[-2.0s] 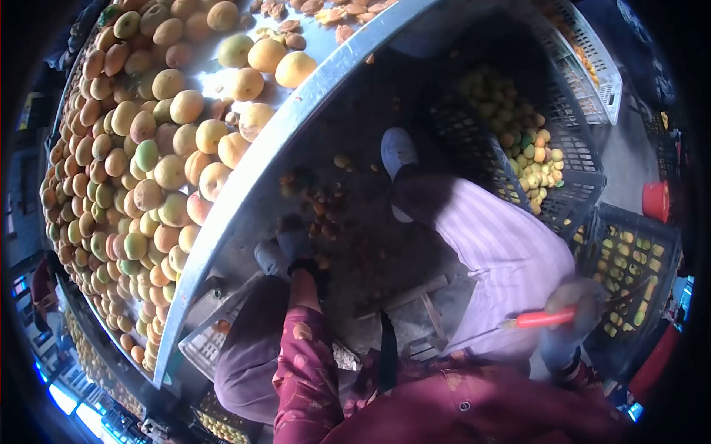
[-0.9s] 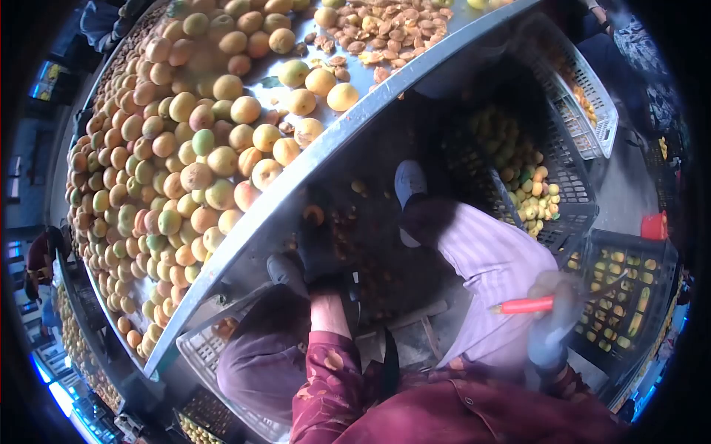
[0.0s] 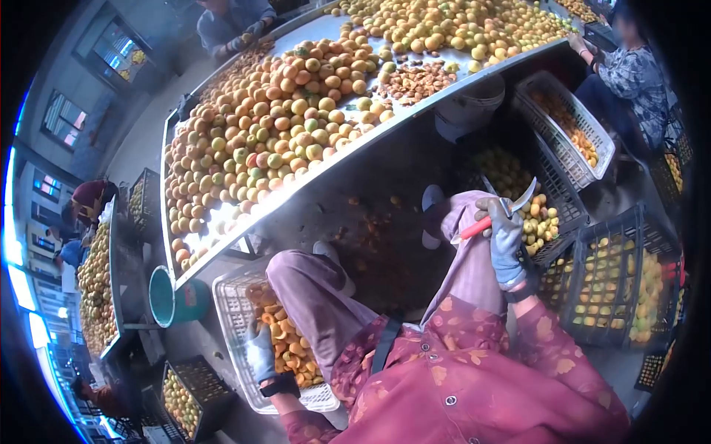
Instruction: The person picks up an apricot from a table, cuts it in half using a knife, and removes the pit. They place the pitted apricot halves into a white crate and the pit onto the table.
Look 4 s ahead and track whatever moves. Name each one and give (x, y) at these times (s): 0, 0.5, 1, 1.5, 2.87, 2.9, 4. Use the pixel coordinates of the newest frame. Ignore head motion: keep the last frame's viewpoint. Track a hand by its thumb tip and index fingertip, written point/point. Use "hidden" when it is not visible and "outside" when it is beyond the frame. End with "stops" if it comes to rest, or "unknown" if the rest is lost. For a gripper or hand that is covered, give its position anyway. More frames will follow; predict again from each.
red-handled curved knife: (500, 216) (487, 218) (388, 200) (361, 187) (393, 156) (395, 157) (399, 142)
yellow apricot: hidden hidden hidden hidden (332, 123) (335, 127) (353, 134)
left hand: (263, 323)/(253, 316) (237, 267)/(237, 257) (231, 234)/(231, 225) (228, 180)/(225, 178) (322, 122)/(328, 105) (330, 124)/(333, 107) (364, 141)/(348, 115)
right hand: (490, 210)/(479, 206) (477, 204)/(464, 212) (369, 188)/(367, 206) (345, 182)/(342, 197) (382, 135)/(374, 156) (382, 138)/(375, 156) (387, 132)/(381, 135)

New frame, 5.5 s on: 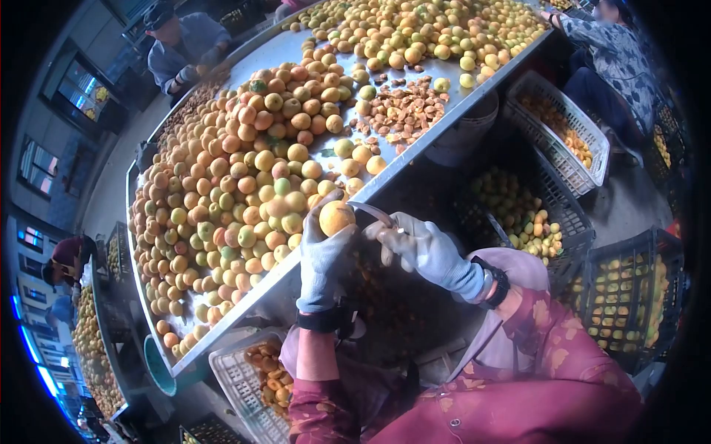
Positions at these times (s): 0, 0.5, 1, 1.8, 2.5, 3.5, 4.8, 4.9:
red-handled curved knife: (394, 226) (392, 229) (387, 231) (399, 210) (386, 228) (394, 232) (401, 224) (405, 218)
yellow apricot: (337, 219) (339, 225) (353, 232) (362, 232) (366, 241) (363, 247) (360, 242) (359, 240)
left hand: (353, 229)/(334, 198) (354, 231)/(342, 211) (370, 244)/(362, 208) (378, 243)/(368, 206) (383, 245)/(372, 230) (382, 258)/(374, 234) (377, 253)/(367, 224) (376, 251)/(362, 216)
right hand: (384, 234)/(375, 241) (382, 236)/(375, 244) (378, 241)/(381, 247) (394, 223)/(390, 193) (383, 241)/(369, 211) (398, 219)/(378, 246) (410, 214)/(380, 238) (411, 211)/(382, 225)

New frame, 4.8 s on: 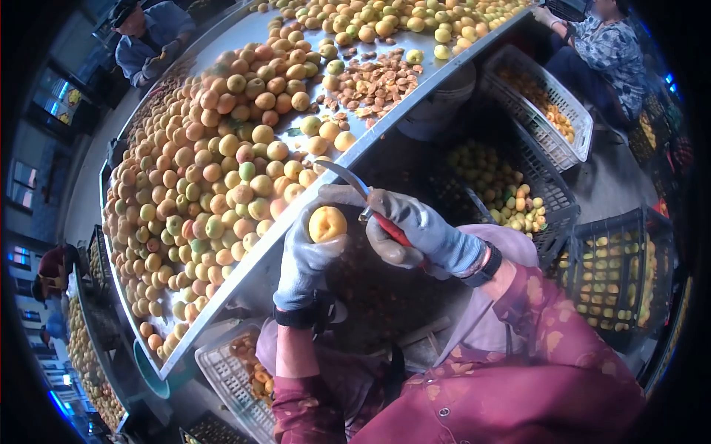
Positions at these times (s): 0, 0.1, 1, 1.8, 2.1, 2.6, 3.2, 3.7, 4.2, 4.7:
red-handled curved knife: (370, 204) (374, 197) (355, 205) (355, 218) (361, 222) (356, 228) (362, 222) (362, 227) (365, 231) (357, 230)
yellow apricot: (328, 225) (327, 223) (308, 209) (312, 214) (320, 217) (321, 212) (320, 216) (316, 210) (325, 217) (333, 220)
left hand: (347, 237)/(335, 206) (346, 235)/(329, 196) (326, 217)/(297, 176) (334, 222)/(310, 187) (337, 225)/(315, 189) (330, 215)/(325, 188) (341, 223)/(316, 189) (318, 212)/(325, 191) (314, 208)/(325, 196) (312, 206)/(334, 204)
right hand: (378, 193)/(347, 221) (379, 188)/(349, 206) (351, 216)/(349, 223) (351, 234)/(349, 219) (360, 233)/(366, 226) (355, 241)/(362, 230) (359, 233)/(360, 220) (358, 239)/(363, 229) (357, 241)/(366, 228) (354, 244)/(363, 230)

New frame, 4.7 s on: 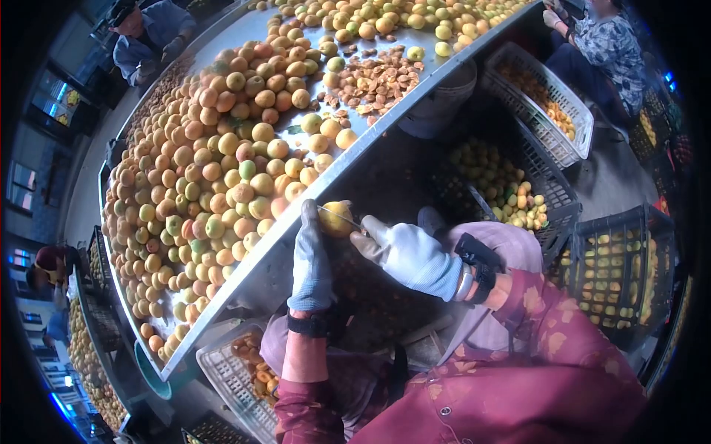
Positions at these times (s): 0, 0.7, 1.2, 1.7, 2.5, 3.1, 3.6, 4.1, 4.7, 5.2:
red-handled curved knife: (360, 229) (360, 232) (358, 236) (383, 202) (369, 204) (366, 206) (360, 212) (352, 221) stops
yellow apricot: (336, 219) (332, 219) (326, 220) (284, 220) (356, 232) (355, 238) (312, 212) (311, 217) (312, 219) (317, 221)
left hand: (314, 205)/(336, 202) (308, 195)/(348, 208) (310, 206)/(341, 209) (274, 213)/(299, 202) (379, 237)/(352, 207) (368, 242)/(346, 210) (333, 221)/(300, 178) (334, 219)/(303, 186) (332, 227)/(311, 195) (334, 229)/(317, 200)
right hand: (357, 243)/(366, 229) (355, 242)/(367, 233) (347, 248)/(348, 226) (362, 222)/(368, 223) (351, 219)/(344, 218) (351, 209)/(339, 219) (355, 223)/(363, 219) (350, 235)/(356, 226) (352, 239)/(351, 222) (357, 238)/(353, 220)

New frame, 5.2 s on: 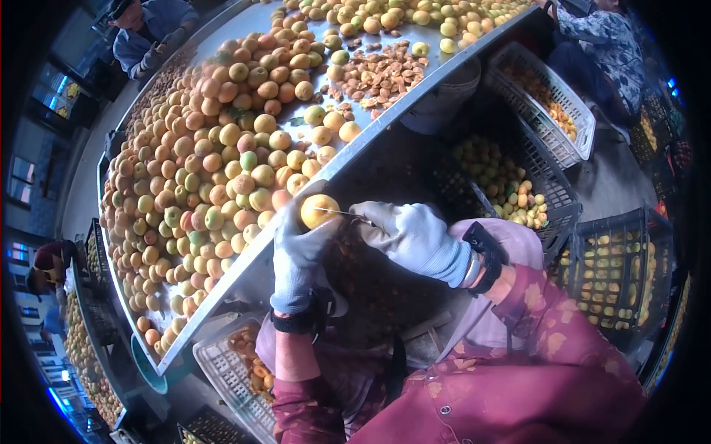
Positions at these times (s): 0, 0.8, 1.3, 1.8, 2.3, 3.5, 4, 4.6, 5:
red-handled curved knife: (355, 216) (362, 221) (357, 221) (356, 223) (353, 219) (369, 228) (356, 221) (359, 222) (362, 227)
yellow apricot: (320, 213) (328, 214) (328, 213) (330, 211) (329, 210) (338, 219) (333, 220) (337, 220) (347, 224)
left hand: (338, 221)/(321, 191) (342, 223)/(331, 198) (323, 206)/(339, 192) (339, 207)/(344, 196) (330, 200)/(345, 198) (336, 234)/(329, 198) (346, 225)/(331, 191) (357, 222)/(330, 193) (366, 225)/(346, 209)
right hand: (362, 230)/(357, 212) (368, 233)/(375, 226) (357, 232)/(364, 222) (360, 237)/(366, 221) (361, 230)/(358, 203) (357, 249)/(337, 216) (364, 237)/(349, 196) (368, 237)/(346, 183) (365, 238)/(352, 181)

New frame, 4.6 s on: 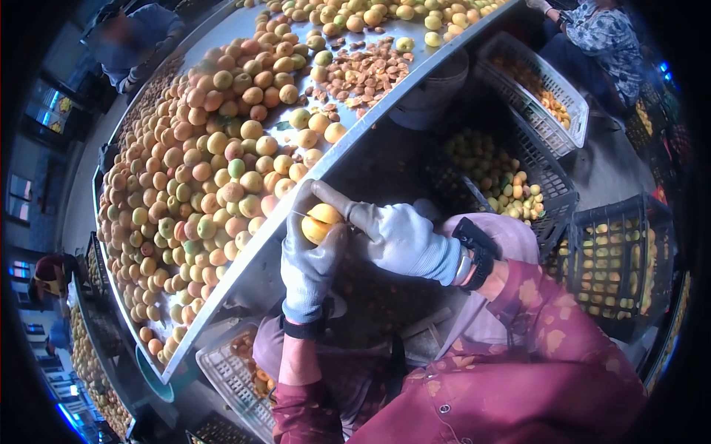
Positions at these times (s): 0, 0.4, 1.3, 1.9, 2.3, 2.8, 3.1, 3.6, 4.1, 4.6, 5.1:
red-handled curved knife: (342, 225) (346, 231) (392, 391) outside outside (293, 443) outside (381, 440) (387, 443) (411, 402) (413, 413)
yellow apricot: (322, 224) (332, 228) (365, 373) outside outside (317, 437) (339, 423) (347, 419) (357, 409) (359, 415) (357, 419)
cut apricot half: hidden hidden hidden (373, 438) outside hidden hidden hidden hidden hidden hidden
left hand: (342, 226)/(314, 197) (351, 228)/(331, 212) (373, 374)/(369, 358) (384, 435)/(360, 416) outside/(325, 428) (295, 442)/(309, 422) (305, 427)/(330, 405) (314, 420)/(343, 401) (326, 414)/(353, 388) (330, 416)/(360, 395) (329, 423)/(353, 396)
right hand: (353, 240)/(326, 187) (351, 241)/(334, 184) (398, 404)/(374, 366) outside/(357, 443) outside outside/(260, 435) outside outside/(346, 438) outside/(363, 438) (379, 418)/(374, 412) (381, 426)/(376, 416)

